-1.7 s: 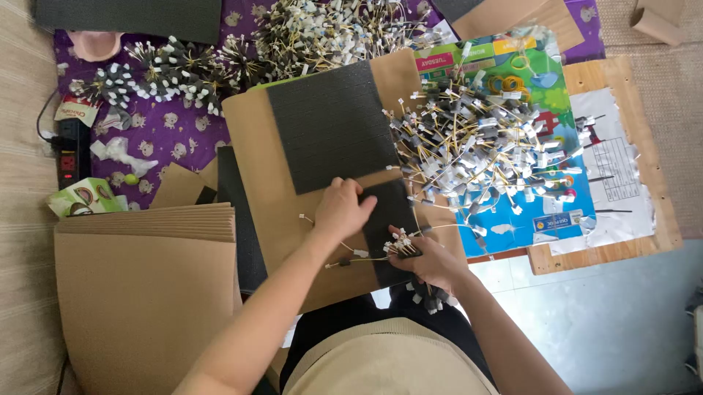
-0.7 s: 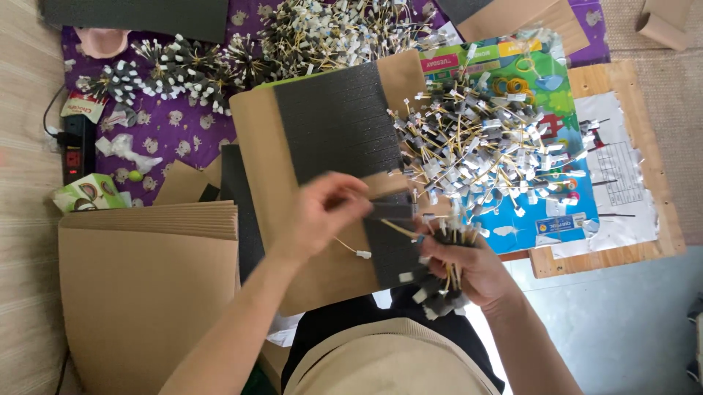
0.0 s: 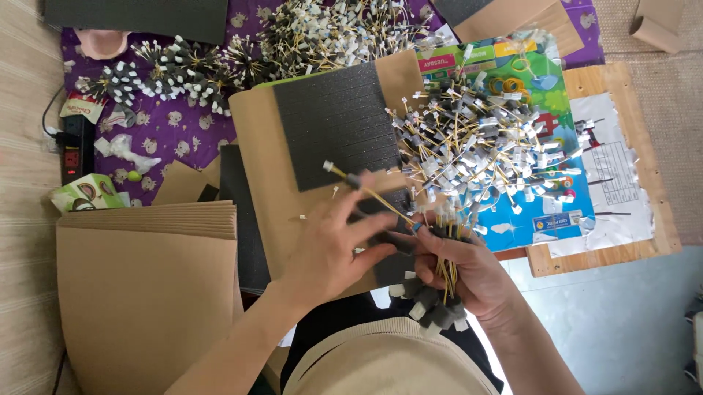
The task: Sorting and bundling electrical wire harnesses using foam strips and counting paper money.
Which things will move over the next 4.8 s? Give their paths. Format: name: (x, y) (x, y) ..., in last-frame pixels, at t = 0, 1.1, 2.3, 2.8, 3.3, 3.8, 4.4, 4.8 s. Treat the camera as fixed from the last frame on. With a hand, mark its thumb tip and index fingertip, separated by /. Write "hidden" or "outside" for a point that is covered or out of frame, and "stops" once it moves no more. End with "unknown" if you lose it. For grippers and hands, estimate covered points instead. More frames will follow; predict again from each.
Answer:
bundle of foam-wrapped wire harnesses: (445, 274) (450, 262) (459, 287) (466, 267) (467, 273) (468, 272) (459, 267) (454, 270)
yellow wire harness with white connectors: (376, 196) (382, 207) (376, 274) (378, 241) (381, 205) (358, 240) (411, 270) hidden
dark gray foam strip: (390, 238) (390, 252) (394, 243) (419, 234) (420, 222) (409, 239) (395, 308) hidden
left hand: (394, 248)/(397, 218) (419, 226)/(400, 240) (378, 210)/(392, 203) (420, 273)/(424, 267) (408, 252)/(418, 228) (409, 264)/(425, 218) (415, 287)/(383, 314) (358, 246)/(351, 247)
right hand: (425, 234)/(414, 224) (413, 238)/(420, 234) (426, 265)/(423, 256) (438, 230)/(450, 233) (446, 243)/(440, 231) (432, 242)/(430, 237) (441, 228)/(412, 214) (420, 239)/(415, 228)

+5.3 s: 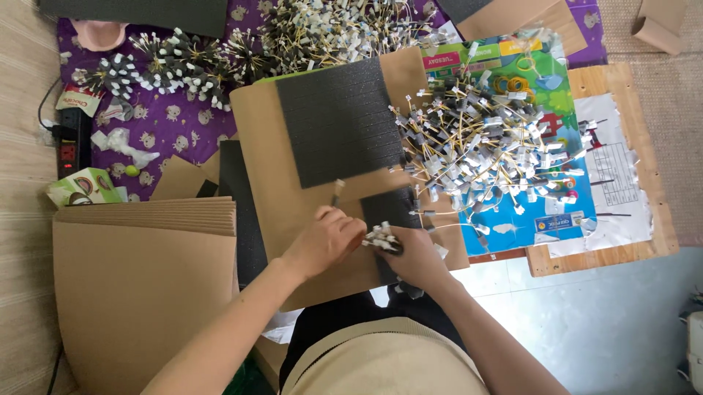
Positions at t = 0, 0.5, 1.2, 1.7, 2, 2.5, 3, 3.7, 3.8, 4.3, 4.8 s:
bundle of foam-wrapped wire harnesses: (395, 258) (440, 268) (420, 267) (425, 265) (442, 270) (455, 269) (443, 276) (472, 295) (473, 297) (480, 279) (489, 279)
yellow wire harness with white connectors: (364, 233) (393, 228) (374, 253) (372, 250) (388, 242) (394, 208) (388, 196) (368, 290) (371, 290) (390, 244) (409, 197)
yellow wire harness with white connectors: (334, 203) (334, 193) (351, 213) stops
dark gray foam strip: hidden hidden (404, 196) (362, 190) (348, 220) (387, 267) (383, 273) (409, 243) (410, 243) (448, 251) (448, 222)
left hand: (362, 236)/(355, 235) (356, 244)/(349, 225) (403, 207)/(409, 187) (358, 188)/(361, 175) (366, 218)/(368, 169) (416, 231)/(398, 212) (416, 226)/(378, 237) (399, 219)/(417, 218) (394, 215)/(420, 208) (437, 263)/(441, 247) (427, 242)/(446, 229)
right hand: (377, 252)/(382, 241) (417, 239)/(427, 260) (394, 260)/(396, 245) (396, 251)/(407, 208) (407, 241)/(414, 259) (433, 237)/(443, 230) (417, 265)/(431, 251) (443, 269)/(441, 257) (442, 273)/(454, 253) (451, 235)/(452, 251) (474, 234)/(464, 226)

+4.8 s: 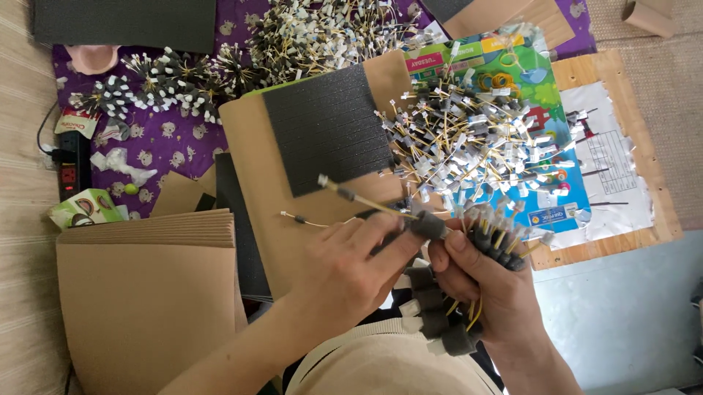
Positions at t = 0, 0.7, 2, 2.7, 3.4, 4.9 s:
bundle of foam-wrapped wire harnesses: (470, 280) (465, 280) (454, 269) (415, 273) (416, 277) (438, 293)
yellow wire harness with white connectors: (379, 205) (359, 243) hidden hidden hidden hidden
yellow wire harness with white connectors: (313, 224) (313, 224) (325, 227) (368, 259) (368, 267) hidden
dark gray foam strip: (426, 226) (407, 240) hidden hidden hidden hidden
dark gray foam strip: hidden hidden hidden hidden (383, 221) (359, 320)
left hand: (406, 247)/(424, 233) (409, 262)/(428, 226) (335, 228)/(338, 217) (380, 215)/(384, 210) (379, 223)/(385, 216) (398, 266)/(385, 221)
right hand: (453, 236)/(443, 228) (432, 241)/(429, 242) (431, 226)/(437, 240) (390, 264)/(400, 250) (395, 270)/(397, 260) (404, 287)/(415, 279)

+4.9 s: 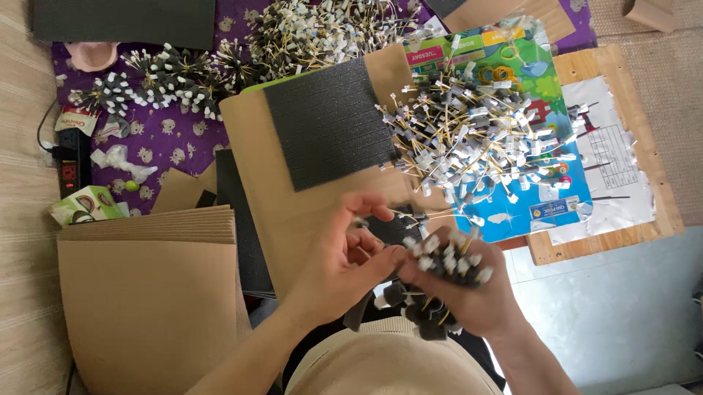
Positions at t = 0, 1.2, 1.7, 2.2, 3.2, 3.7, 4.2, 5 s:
bundle of foam-wrapped wire harnesses: (439, 280) (460, 306) (458, 283) (463, 286) (449, 295) (455, 270) (481, 275) (461, 241)
yellow wire harness with white connectors: hidden (361, 311) (355, 276) (352, 274) (345, 270) (428, 266) hidden hidden
dark gray foam strip: (360, 305) (389, 252) (393, 267) (417, 231) (396, 256) hidden hidden hidden
left hand: (400, 251)/(386, 207) (363, 223)/(370, 182) (397, 253)/(393, 221) (408, 256)/(418, 251) (400, 270)/(401, 250) (421, 285)/(381, 313) (405, 227)/(402, 232) (379, 185)/(376, 186)
right hand: (405, 274)/(416, 266) (445, 282)/(432, 272) (421, 245)/(436, 253) (443, 230)/(449, 249) (418, 248)/(417, 261) (450, 220)/(441, 237) (456, 244)/(462, 241) (447, 229)/(457, 227)

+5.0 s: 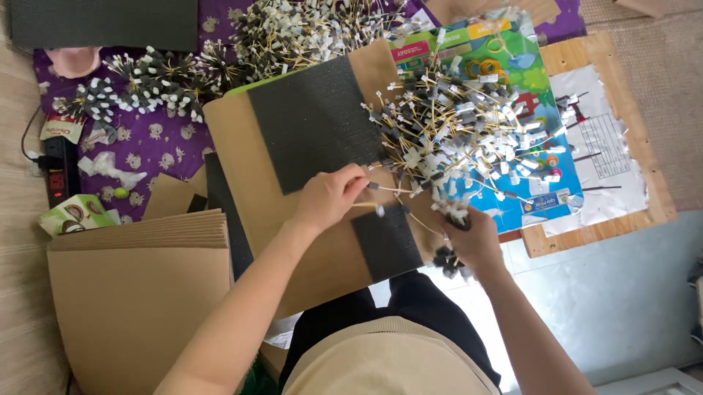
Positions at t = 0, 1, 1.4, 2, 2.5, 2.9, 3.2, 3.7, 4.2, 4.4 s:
bundle of foam-wrapped wire harnesses: (451, 236) (440, 281) (432, 282) (442, 268) (440, 276) (457, 284) (453, 302) (454, 279) (455, 284) (456, 285)
yellow wire harness with white connectors: hidden (390, 261) (380, 268) (396, 222) (398, 228) (371, 240) (369, 303) (366, 272) (363, 242) (357, 249)
dark gray foam strip: hidden (391, 213) (382, 219) (376, 268) (385, 269) (404, 236) (387, 255) (390, 273) (405, 241) (404, 244)
left hand: (366, 184)/(364, 184) (394, 230)/(392, 205) (396, 226)/(392, 216) (403, 245)/(393, 206) (408, 231)/(379, 224) (379, 247)/(390, 230) (370, 226)/(381, 218) (417, 281)/(433, 257) (404, 271)/(418, 251) (398, 273)/(404, 222)
right hand: (437, 225)/(447, 223) (409, 260)/(407, 241) (405, 267)/(407, 233) (427, 235)/(416, 234) (415, 243)/(409, 239) (445, 237)/(434, 236) (415, 269)/(422, 284) (433, 237)/(440, 257) (430, 246)/(439, 251) (428, 245)/(430, 262)

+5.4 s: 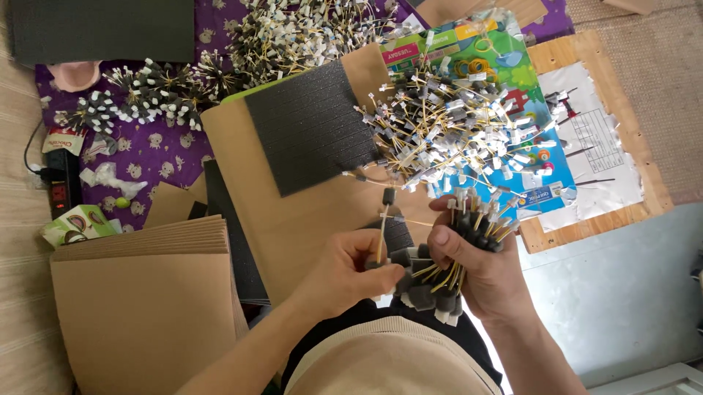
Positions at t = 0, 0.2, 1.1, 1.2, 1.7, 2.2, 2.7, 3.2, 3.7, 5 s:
bundle of foam-wrapped wire harnesses: (459, 258) (449, 262) (485, 246) (475, 245) (470, 243) (435, 231) (443, 229) (475, 268) (474, 276) (472, 280)
yellow wire harness with white connectors: (382, 233) (405, 258) hidden hidden hidden hidden hidden hidden hidden hidden
yellow wire harness with white connectors: (415, 222) (418, 222) (424, 224) (427, 222) (414, 210) (399, 198) (397, 208) (392, 228) (400, 247) (392, 262)
dark gray foam strip: (384, 270) (391, 289) hidden hidden hidden hidden hidden hidden hidden hidden
dark gray foam strip: hidden hidden hidden hidden hidden (391, 225) (339, 250) (407, 257) (417, 267) (408, 233)
left hand: (403, 275)/(375, 274) (411, 297)/(371, 290) (400, 223)/(400, 217) (406, 215)/(401, 218) (390, 196)/(386, 186) (400, 235)/(396, 220) (345, 241)/(348, 226) (425, 246)/(415, 199) (437, 240)/(400, 231) (405, 204)/(406, 178)
right hand: (430, 229)/(436, 208) (421, 227)/(434, 231) (458, 235)/(472, 220) (457, 235)/(468, 223) (444, 226)/(448, 218) (403, 220)/(407, 221) (411, 218)/(419, 211) (443, 246)/(442, 237) (438, 256)/(441, 246) (433, 258)/(439, 265)

